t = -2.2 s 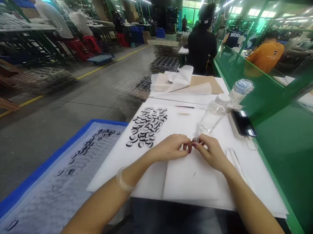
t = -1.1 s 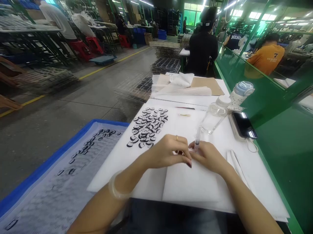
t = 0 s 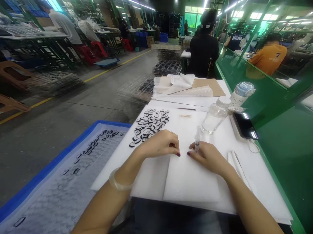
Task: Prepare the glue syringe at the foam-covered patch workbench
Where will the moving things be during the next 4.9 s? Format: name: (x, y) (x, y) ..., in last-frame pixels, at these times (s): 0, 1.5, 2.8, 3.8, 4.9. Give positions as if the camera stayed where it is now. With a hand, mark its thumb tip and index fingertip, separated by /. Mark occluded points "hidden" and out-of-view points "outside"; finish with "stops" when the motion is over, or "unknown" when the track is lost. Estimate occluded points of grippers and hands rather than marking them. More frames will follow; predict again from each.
left hand: (180, 155)/(179, 156) (176, 151)/(176, 155) (182, 147)/(181, 148) stops
right hand: (188, 152)/(189, 152) (190, 151)/(192, 150) (198, 144)/(198, 145) (197, 145)/(199, 147) (197, 145)/(199, 140)

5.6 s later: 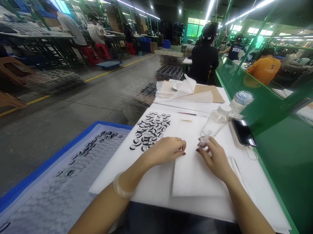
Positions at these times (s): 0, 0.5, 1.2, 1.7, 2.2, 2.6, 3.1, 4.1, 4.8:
left hand: (184, 152)/(182, 154) (184, 152)/(181, 155) (186, 153)/(181, 155) (187, 152)/(182, 154) (182, 145)/(182, 149) (183, 144)/(182, 149) (183, 145)/(182, 148) (185, 145)/(184, 147) (182, 144)/(184, 148)
right hand: (200, 146)/(200, 148) (238, 133)/(239, 131) (255, 135)/(253, 138) (251, 135)/(249, 137) unknown

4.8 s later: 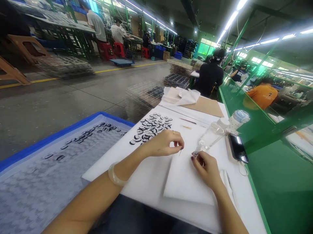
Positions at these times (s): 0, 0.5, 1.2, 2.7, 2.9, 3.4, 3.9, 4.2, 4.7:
left hand: (181, 147)/(183, 151) (181, 148)/(182, 152) (181, 148)/(181, 151) (181, 152)/(181, 154) (181, 149)/(182, 152) (182, 146)/(181, 150) (179, 141)/(179, 146) (180, 146)/(182, 147) (179, 145)/(181, 149)

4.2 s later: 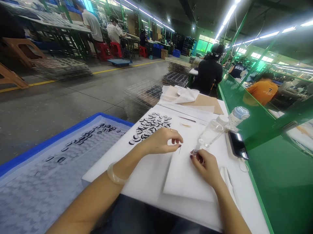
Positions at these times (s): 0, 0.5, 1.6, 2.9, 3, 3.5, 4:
crumpled white tissue: (227, 182) (227, 182) (227, 182) (228, 189) (224, 181) (218, 152) (220, 154)
right hand: (193, 156)/(195, 160) (194, 156)/(195, 161) (252, 152)/(249, 153) (230, 177)/(233, 182) (230, 169)/(231, 173) (206, 147)/(204, 152) (198, 153)/(196, 161)

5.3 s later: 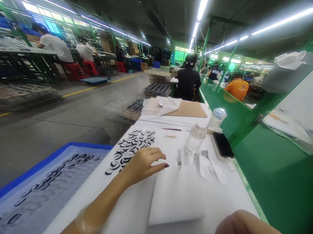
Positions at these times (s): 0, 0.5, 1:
thin needle-like pick: (164, 170) (165, 169) (167, 176)
left hand: (169, 163)/(166, 161) (166, 160)/(163, 157) (144, 157)/(154, 161)

